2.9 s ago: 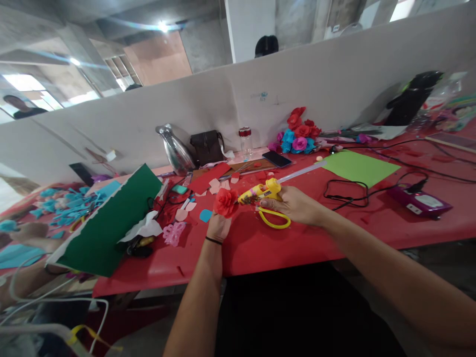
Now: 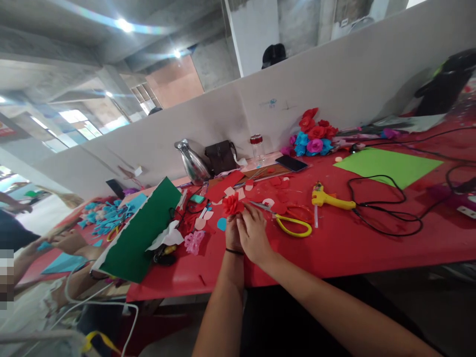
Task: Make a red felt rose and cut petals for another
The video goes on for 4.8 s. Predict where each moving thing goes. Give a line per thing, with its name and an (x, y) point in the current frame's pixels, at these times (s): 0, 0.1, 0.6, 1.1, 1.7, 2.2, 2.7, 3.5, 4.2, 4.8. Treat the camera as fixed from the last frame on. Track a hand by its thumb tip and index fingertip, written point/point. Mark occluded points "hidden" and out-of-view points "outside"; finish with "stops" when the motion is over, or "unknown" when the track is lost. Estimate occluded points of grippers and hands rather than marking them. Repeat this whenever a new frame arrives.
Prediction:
red felt rose: (233, 206) (236, 206) (236, 207) (241, 203) (246, 196) (246, 198) (247, 202) (252, 199) (244, 199) (246, 199)
yellow hot glue gun: (326, 198) (326, 198) (326, 198) (326, 198) (326, 198) (326, 198) (326, 198) (326, 198) (327, 191) (311, 195)
left hand: (241, 211)/(244, 211) (242, 213)/(242, 211) (244, 213)/(241, 207) (247, 210)/(246, 208) (252, 205)/(252, 207) (251, 206)/(253, 211) (249, 211)/(251, 216) (253, 211)/(253, 218) (251, 206)/(249, 210) (248, 209)/(249, 213)
right hand: (240, 219)/(235, 207) (242, 219)/(237, 205) (248, 222)/(243, 193) (266, 216)/(261, 193) (252, 206)/(252, 204) (254, 205)/(253, 205) (254, 215)/(253, 207) (285, 204)/(280, 202) (330, 196)/(330, 192) (302, 204)/(301, 212)

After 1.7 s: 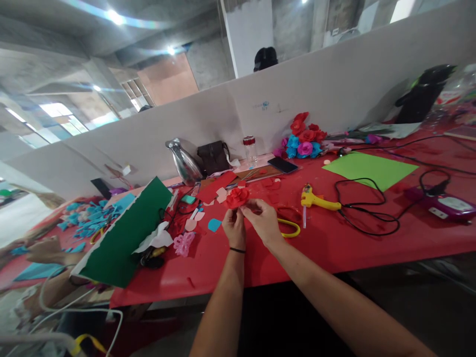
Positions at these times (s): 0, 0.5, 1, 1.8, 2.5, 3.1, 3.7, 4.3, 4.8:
red felt rose: (237, 197) (237, 200) (238, 203) (243, 201) (235, 200) (237, 201) (237, 208) (238, 212) (237, 212)
yellow hot glue gun: (314, 200) (314, 200) (314, 200) (314, 200) (315, 193) (298, 197) (276, 225) stops
left hand: (242, 207)/(243, 208) (241, 208)/(243, 212) (239, 212)/(242, 217) (243, 212)/(243, 219) (241, 208)/(240, 211) (239, 210)/(239, 214) (239, 215)/(236, 227) (240, 221)/(237, 227) (238, 218)/(242, 220)
right hand: (242, 208)/(243, 206) (244, 206)/(244, 206) (244, 216)/(244, 208) (274, 206)/(270, 203) (318, 198)/(318, 194) (290, 205)/(290, 214) (273, 238)/(279, 238) (267, 238)/(276, 236) (270, 238)/(276, 235)

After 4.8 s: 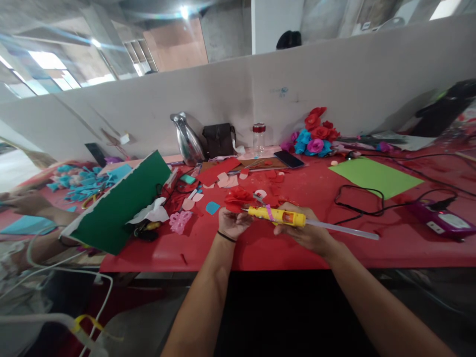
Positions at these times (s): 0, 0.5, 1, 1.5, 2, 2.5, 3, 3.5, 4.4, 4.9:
red felt rose: (239, 198) (237, 195) (241, 194) (240, 196) (240, 196) (242, 199) (245, 200) (245, 201) (245, 198) (251, 187)
yellow hot glue gun: (280, 216) (300, 207) (314, 200) stops
left hand: (239, 204)/(242, 206) (239, 202)/(235, 212) (241, 203)/(237, 213) (242, 204)/(239, 210) (243, 204)/(237, 213) (244, 208)/(241, 212) (246, 208)/(243, 213) (245, 210)/(243, 216) (246, 206)/(244, 213) (256, 199)/(254, 205)

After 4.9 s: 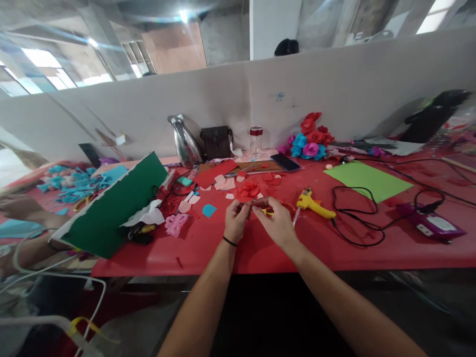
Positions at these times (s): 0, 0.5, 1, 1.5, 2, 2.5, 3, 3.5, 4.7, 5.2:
red felt rose: (248, 190) (242, 194) (243, 196) (243, 199) (227, 188) (221, 187) (232, 187) (248, 191) stops
yellow hot glue gun: (310, 204) (310, 204) (310, 204) (310, 204) (310, 204) (310, 204) (311, 195) (280, 205) stops
left hand: (252, 202)/(250, 208) (245, 204)/(242, 210) (246, 206)/(243, 210) (243, 207)/(242, 207) (233, 196)/(234, 201) (227, 196)/(226, 199) (234, 201)/(236, 200) (250, 205)/(251, 209) stops
right hand: (254, 208)/(254, 205) (254, 201)/(251, 201) (254, 200)/(255, 205) (254, 206)/(251, 207) (261, 204)/(260, 200) (319, 210)/(317, 201) (311, 202)/(313, 197) (278, 215)/(277, 213) (273, 213)/(271, 210) (274, 212)/(271, 209)

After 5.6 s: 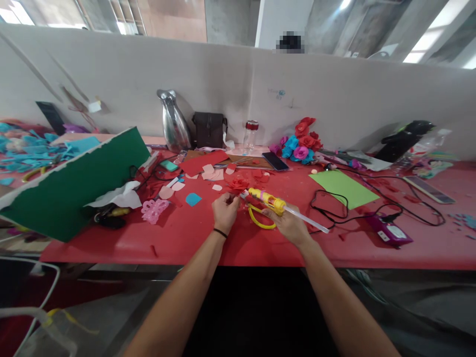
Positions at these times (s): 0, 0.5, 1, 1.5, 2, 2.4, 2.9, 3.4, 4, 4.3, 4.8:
yellow hot glue gun: (269, 200) (292, 202) (295, 206) stops
right hand: (263, 207)/(263, 208) (295, 209)/(298, 203) (245, 196)/(243, 198) (241, 194)/(240, 196) (240, 193)/(240, 195) (248, 195)/(247, 190) (245, 192)/(239, 186) (246, 190)/(241, 190) (247, 191)/(242, 191) (246, 193)/(243, 194) (243, 192)/(242, 192)

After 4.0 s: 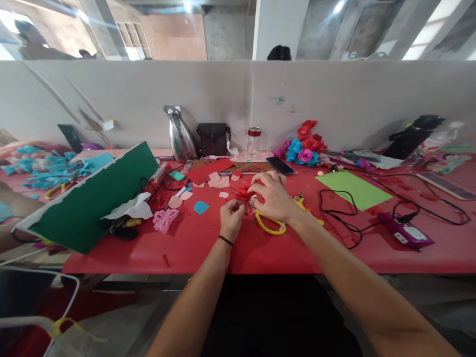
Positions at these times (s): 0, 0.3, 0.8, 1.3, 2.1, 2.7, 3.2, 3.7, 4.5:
red felt rose: (243, 193) (244, 193) (244, 193) (241, 192) (241, 195) (244, 196) (243, 195) (241, 193) (231, 187)
left hand: (246, 206)/(246, 213) (246, 206)/(246, 213) (246, 206)/(245, 213) (241, 200)/(241, 205) (240, 203)/(238, 212) (240, 203)/(241, 211) (241, 203)/(240, 211) (238, 203)/(238, 211) (237, 196)/(237, 203)
right hand: (254, 197)/(249, 197) (252, 198)/(250, 200) (249, 198)/(249, 198) (260, 199)/(257, 195) (258, 199)/(257, 204) (253, 200)/(255, 206) (252, 202)/(253, 210) (255, 208)/(253, 207) (254, 201)/(252, 202)

